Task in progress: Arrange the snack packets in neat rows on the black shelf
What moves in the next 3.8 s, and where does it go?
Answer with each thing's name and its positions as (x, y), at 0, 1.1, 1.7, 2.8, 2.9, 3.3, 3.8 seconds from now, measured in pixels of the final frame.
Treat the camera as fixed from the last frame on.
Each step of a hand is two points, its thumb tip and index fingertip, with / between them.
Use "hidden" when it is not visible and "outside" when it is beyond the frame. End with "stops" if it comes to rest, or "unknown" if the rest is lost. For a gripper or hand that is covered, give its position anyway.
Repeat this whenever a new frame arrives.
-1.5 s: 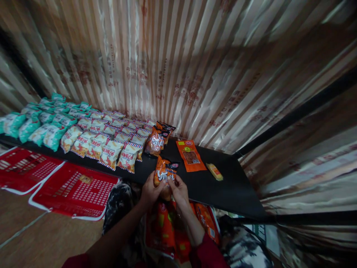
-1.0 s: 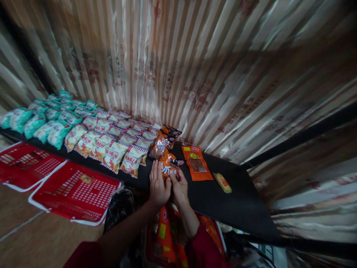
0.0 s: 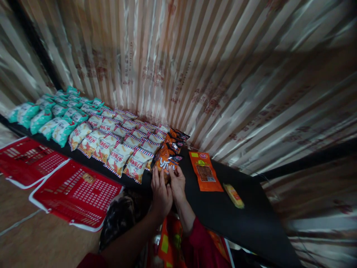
right hand: (169, 166)/(170, 164) (166, 168)/(168, 163) (166, 171)/(169, 166) (165, 172)/(168, 167) (165, 173)/(168, 168) (165, 175)/(167, 170) (168, 182)/(169, 178)

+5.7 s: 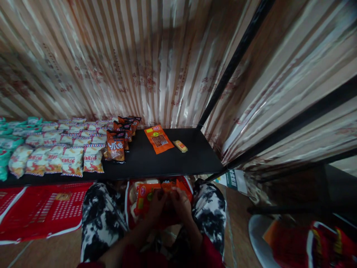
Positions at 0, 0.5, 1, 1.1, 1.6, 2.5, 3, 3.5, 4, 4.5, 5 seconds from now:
orange and black snack packet: (166, 198) (158, 199) (149, 198) (148, 198) (149, 198) (137, 195) (134, 198) (136, 194) (137, 189) (140, 188) (136, 187)
left hand: (166, 193)/(165, 190) (158, 193)/(159, 195) (150, 196)/(146, 195) (150, 197)/(145, 196) (147, 198)/(144, 193) (129, 179)/(128, 179) unknown
right hand: (172, 192)/(172, 189) (164, 201)/(162, 194) (155, 204)/(157, 192) (155, 202)/(157, 192) (152, 195)/(153, 197) (141, 201)/(141, 198) (140, 211)/(139, 193) (139, 205)/(140, 187) (141, 201)/(143, 183) (139, 203)/(142, 183) (138, 205)/(138, 185)

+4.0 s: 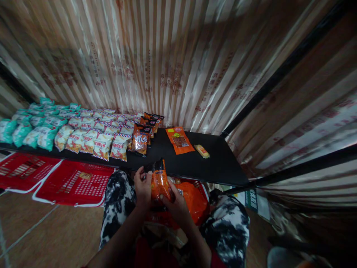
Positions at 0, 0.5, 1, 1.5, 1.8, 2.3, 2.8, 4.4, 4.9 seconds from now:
orange and black snack packet: (158, 183) (162, 183) (159, 181) (156, 181) (154, 180) (154, 182) (150, 180) (148, 173) (148, 162)
left hand: (149, 171)/(143, 168) (153, 178)/(154, 175) (153, 180)/(154, 178) (155, 181)/(156, 181) (155, 182)/(156, 181) (151, 182)/(156, 180) unknown
right hand: (162, 195)/(164, 180) (161, 196)/(165, 178) (160, 199)/(162, 179) (158, 199)/(156, 183) (159, 195)/(155, 183) (160, 187)/(161, 180) (152, 187)/(151, 182) (146, 180)/(148, 175) (145, 168)/(149, 164)

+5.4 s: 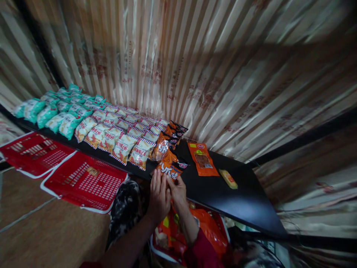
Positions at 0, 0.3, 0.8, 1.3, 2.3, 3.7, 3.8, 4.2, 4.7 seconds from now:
orange and black snack packet: (170, 169) (169, 165) (164, 158) stops
left hand: (167, 189)/(166, 174) (165, 186)/(162, 171) (163, 181)/(160, 168) (162, 179)/(159, 167) (161, 179)/(158, 167) (164, 182)/(160, 170) (164, 183)/(161, 171) (167, 185)/(163, 173) (167, 186)/(162, 172)
right hand: (167, 176)/(168, 172) (165, 172)/(167, 169) (162, 167)/(164, 163) (163, 170)/(168, 164) (163, 172)/(167, 165) (167, 176)/(170, 169) (168, 177)/(170, 170) (168, 178)/(168, 171) (168, 180)/(168, 170)

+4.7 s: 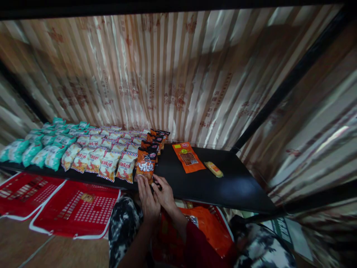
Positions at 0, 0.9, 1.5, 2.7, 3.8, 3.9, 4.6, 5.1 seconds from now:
flat orange spicy-strip packet: (168, 233) (168, 233) (168, 233) (178, 227) (181, 226) (182, 226) (192, 228) (181, 215)
left hand: (154, 190)/(146, 178) (153, 194)/(147, 181) (154, 196)/(147, 183) (191, 260)/(199, 237) (190, 250)/(195, 231) (190, 248)/(195, 230) (194, 256)/(200, 239) (187, 241)/(189, 223)
right hand: (154, 184)/(152, 175) (155, 184)/(152, 177) (162, 193)/(157, 189) (194, 219)/(192, 211) (200, 224)/(199, 226) (201, 226)/(201, 229) (217, 244)/(206, 234) (203, 229)/(195, 220)

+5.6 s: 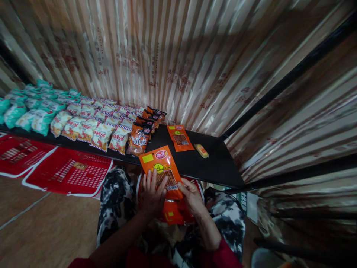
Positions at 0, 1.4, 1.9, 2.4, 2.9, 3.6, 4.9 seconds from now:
flat orange spicy-strip packet: (162, 173) (162, 172) (172, 171) (181, 170) (191, 173) (193, 163) (184, 164)
left hand: (163, 190)/(167, 178) (156, 181)/(154, 169) (164, 180)/(164, 166) (173, 177)/(175, 164) (184, 178)/(188, 164) (185, 167)/(189, 154) (183, 159)/(184, 157)

